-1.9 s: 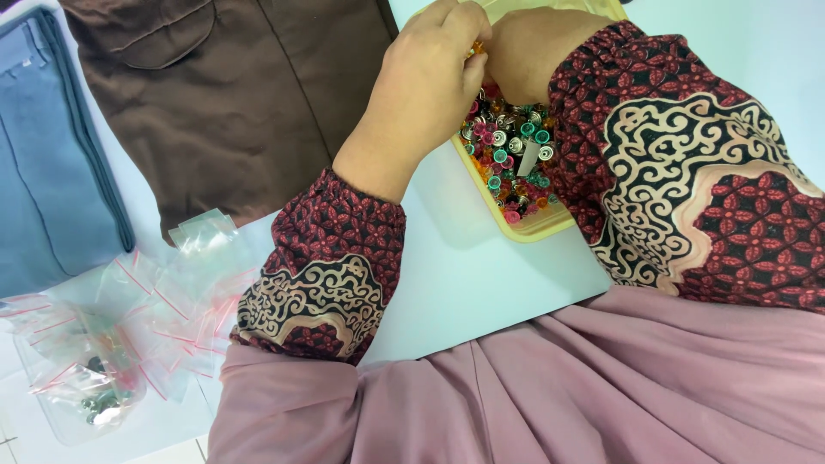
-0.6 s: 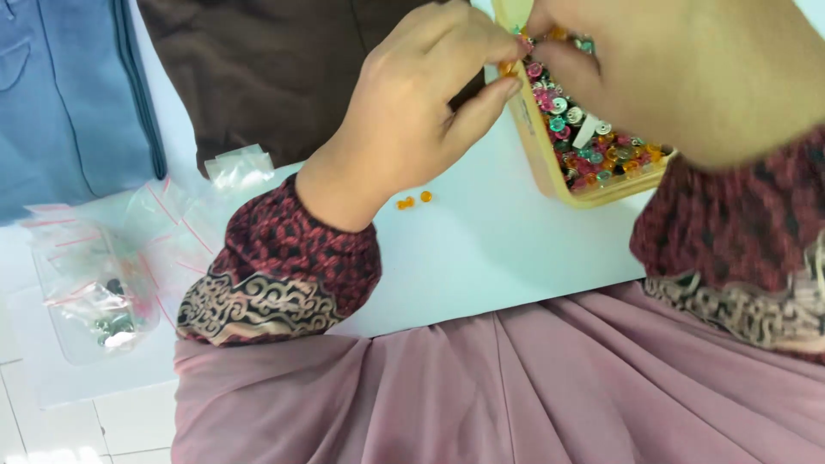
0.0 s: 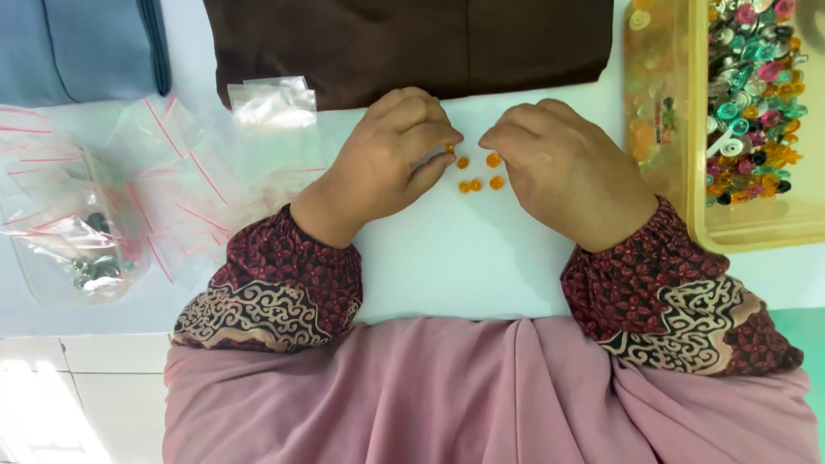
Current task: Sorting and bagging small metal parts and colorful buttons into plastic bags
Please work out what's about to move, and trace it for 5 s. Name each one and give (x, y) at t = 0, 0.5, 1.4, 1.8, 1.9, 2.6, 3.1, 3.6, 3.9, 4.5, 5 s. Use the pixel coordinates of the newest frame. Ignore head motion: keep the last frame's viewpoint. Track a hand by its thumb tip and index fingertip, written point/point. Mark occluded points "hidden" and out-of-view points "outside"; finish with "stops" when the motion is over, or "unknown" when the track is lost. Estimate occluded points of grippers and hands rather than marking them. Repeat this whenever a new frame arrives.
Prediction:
orange buttons: (476, 171) (472, 174) (474, 172) (471, 175) (472, 174) (476, 176) (458, 169) stops
left hand: (452, 154)/(457, 143) (443, 160)/(455, 143) (449, 175)/(462, 156) (445, 174)/(461, 159) (446, 168)/(464, 159) (434, 163)/(468, 161) (505, 223)/(497, 210) (660, 353)/(682, 281) (700, 278)/(741, 194) (531, 361)/(540, 329) (157, 179)/(190, 171)
right hand: (512, 151)/(485, 149) (523, 155)/(479, 148) (499, 180)/(467, 145) (499, 171)/(463, 149) (499, 166)/(463, 146) (503, 163)/(466, 149) (506, 208)/(494, 187) (822, 222)/outside (803, 205)/(804, 188) (713, 277)/(728, 258) (456, 319)/(456, 301)

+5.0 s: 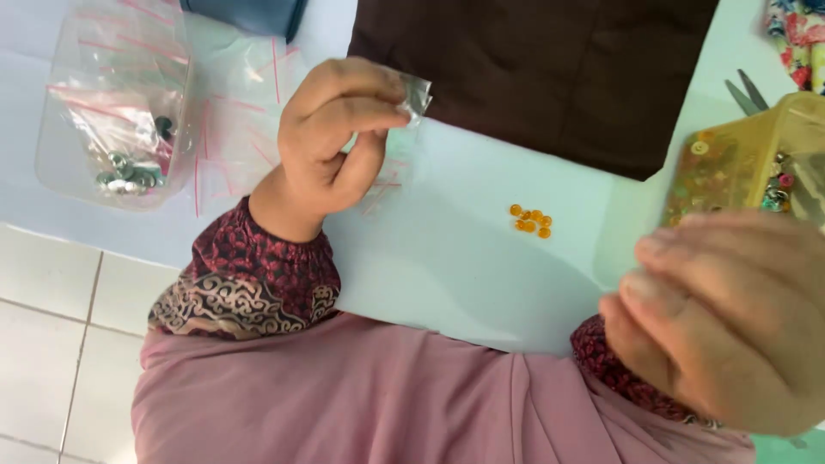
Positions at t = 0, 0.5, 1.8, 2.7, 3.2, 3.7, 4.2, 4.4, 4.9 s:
small clear zip bag with red strip: hidden hidden hidden (545, 142) (545, 152) (544, 153) (543, 157) (548, 157) (527, 126)
left hand: (377, 105)/(408, 110) (419, 150)/(428, 107) (248, 52)/outside (528, 112)/(550, 113) (547, 167)/(555, 113) (553, 168)/(559, 119) (552, 166)/(559, 121) (559, 181)/(557, 125) (550, 174)/(535, 157)
right hand: (630, 306)/(658, 285) (520, 168)/(526, 166) (417, 210)/(396, 194) (543, 161)/(553, 130) (550, 153)/(551, 156) (544, 162)/(551, 169) (548, 167)/(540, 171) (553, 166)/(552, 172) (531, 167)/(538, 169)

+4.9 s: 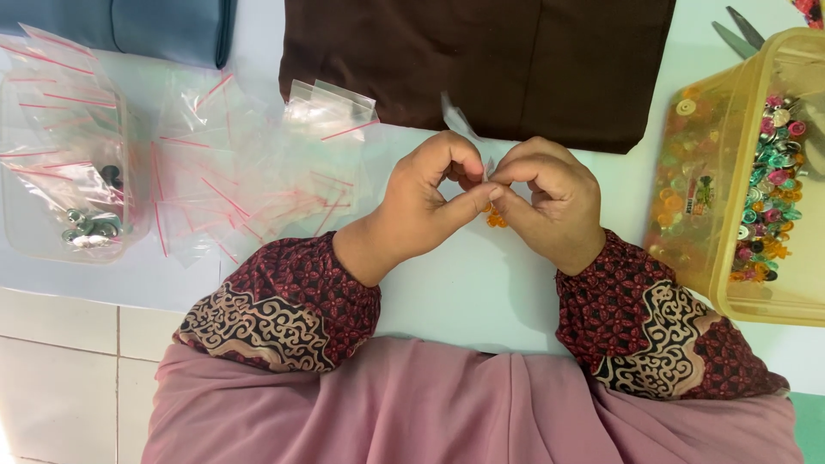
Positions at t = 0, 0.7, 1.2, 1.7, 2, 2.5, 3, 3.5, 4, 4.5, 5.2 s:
small clear zip bag with red strip: (469, 139) (495, 145) (485, 147) (469, 148) (490, 142) (498, 143) (494, 133) (510, 189) (494, 191) (461, 166) (467, 181)
left hand: (500, 187)/(480, 172) (496, 181)/(494, 166) (476, 170)/(492, 150) (478, 179)/(516, 158) (488, 183)/(503, 147) (464, 150)/(449, 139) (460, 145)/(446, 99) (518, 201)/(523, 159) (508, 195)/(513, 157) (484, 195)/(482, 130) (491, 211)/(492, 147)
right hand: (481, 181)/(489, 182) (500, 177)/(504, 182) (497, 177)/(506, 180) (496, 175)/(504, 170) (515, 170)/(513, 169) (532, 155)/(531, 158) (530, 148)/(526, 155) (508, 183)/(511, 193) (505, 176)/(509, 180) (513, 232)/(511, 202) (534, 207)/(533, 204)

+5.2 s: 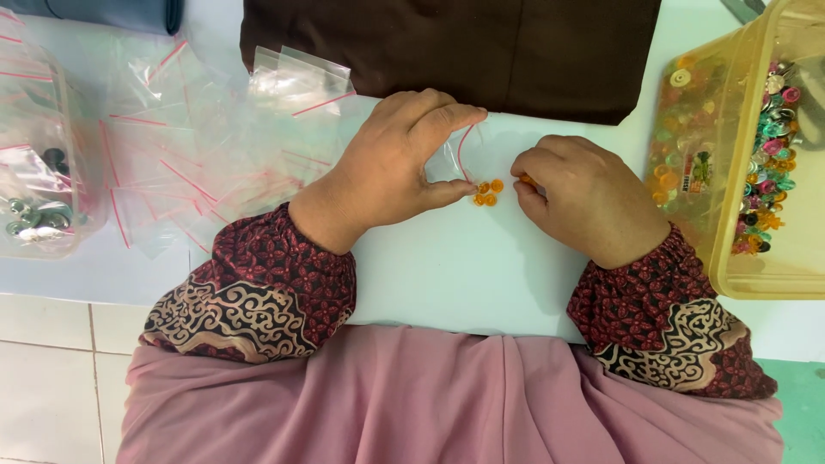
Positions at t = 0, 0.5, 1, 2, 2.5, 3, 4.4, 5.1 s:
orange buttons: (489, 192) (482, 188) (485, 189) (483, 173) (413, 131) (511, 176) (361, 110) (465, 157)
small clear zip bag with red strip: (452, 152) (479, 179) (445, 127) (470, 167) (432, 106) (449, 145) (311, 30) (500, 172)
left hand: (479, 185)/(479, 114) (491, 214)/(501, 143) (475, 167)/(461, 78) (483, 204)/(497, 131) (463, 149)/(441, 54) (480, 182)/(480, 102) (201, 14)/outside (514, 252)/(570, 109)
right hand: (523, 180)/(523, 176) (512, 185)/(521, 181) (486, 214)/(492, 180) (513, 167)/(509, 165) (473, 208)/(480, 181) (508, 171)/(514, 167) (467, 208)/(460, 187) (578, 231)/(572, 232)

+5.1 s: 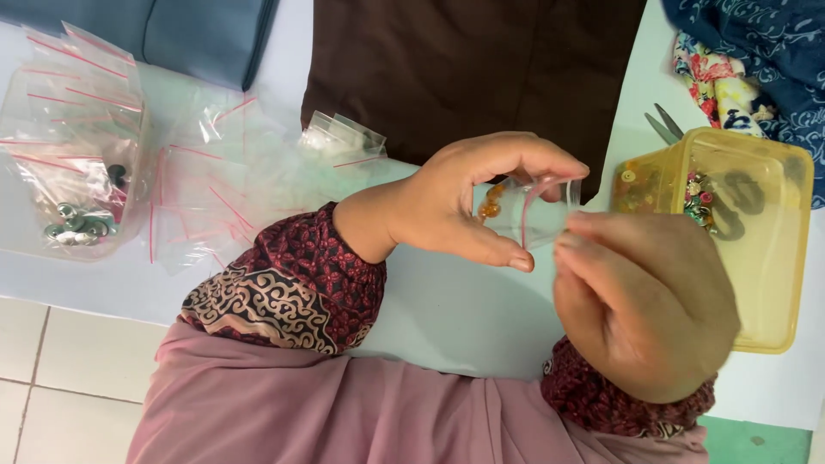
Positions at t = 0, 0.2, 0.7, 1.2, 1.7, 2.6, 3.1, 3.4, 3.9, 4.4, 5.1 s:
orange buttons: (491, 202) (487, 197) (517, 170) (530, 169) (538, 164) (517, 172) (510, 169) (496, 172) (498, 162) (428, 257) (229, 243)
small clear zip bag with red strip: (526, 209) (524, 199) (552, 161) (571, 144) (577, 134) (536, 142) (520, 149) (514, 141) (521, 136) (443, 219) (246, 220)
left hand: (532, 267)/(575, 171) (536, 251)/(568, 159) (535, 196)/(548, 107) (528, 185)/(546, 141) (514, 157)/(545, 132) (520, 148)/(528, 139) (518, 131)/(526, 132) (505, 113)/(510, 119) (498, 114)/(500, 122) (402, 269)/(402, 265) (127, 292)/(75, 250)
right hand: (580, 249)/(577, 249) (556, 230)/(563, 212) (586, 168)/(592, 171) (618, 138)/(624, 133) (636, 123)/(633, 117) (568, 130)/(564, 123) (552, 141)/(549, 131) (561, 131)/(563, 129) (560, 136)/(563, 141) (452, 221)/(456, 212) (206, 259)/(206, 246)

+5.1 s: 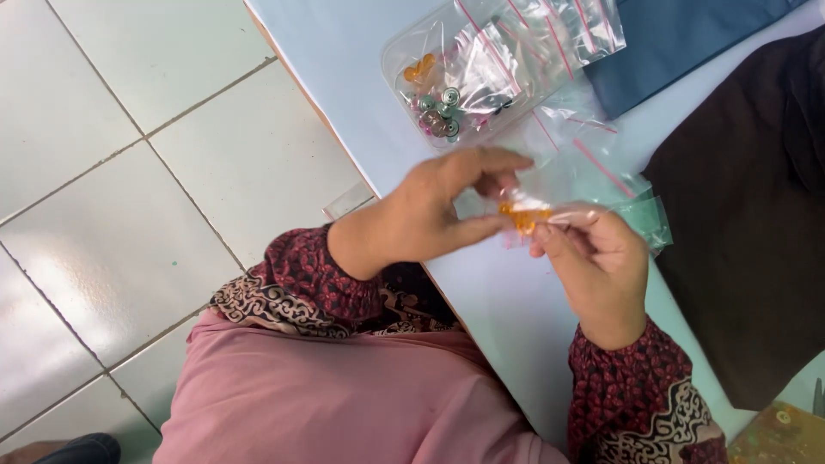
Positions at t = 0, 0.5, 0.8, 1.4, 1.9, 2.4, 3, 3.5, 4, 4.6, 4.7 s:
orange buttons: (525, 217) (425, 61) (426, 61) (420, 79) (420, 79) (420, 79) (420, 79) (420, 79) (420, 79) hidden hidden
small clear zip bag with red strip: (544, 209) (455, 63) (462, 54) (447, 73) (447, 73) (447, 73) (447, 73) (447, 73) (447, 73) hidden hidden
small clear zip bag with red strip: (641, 228) (641, 228) (641, 228) (641, 228) (641, 228) (674, 271) (772, 364) (693, 319) (623, 280) outside outside
left hand: (518, 220)/(523, 161) (419, 82)/(419, 65) (434, 95)/(428, 81) (539, 276)/(547, 260) (565, 314)/(590, 290) (594, 288)/(616, 278) (727, 363)/(745, 345) (711, 372)/(718, 373) (645, 268)/(649, 265) outside outside
right hand: (542, 230)/(549, 220) (481, 82)/(483, 63) (451, 127)/(441, 111) (645, 266)/(640, 257) (635, 284)/(670, 280) (680, 304)/(683, 312) (736, 378)/(736, 380) (745, 397)/(750, 396) (708, 402)/(713, 398) outside outside

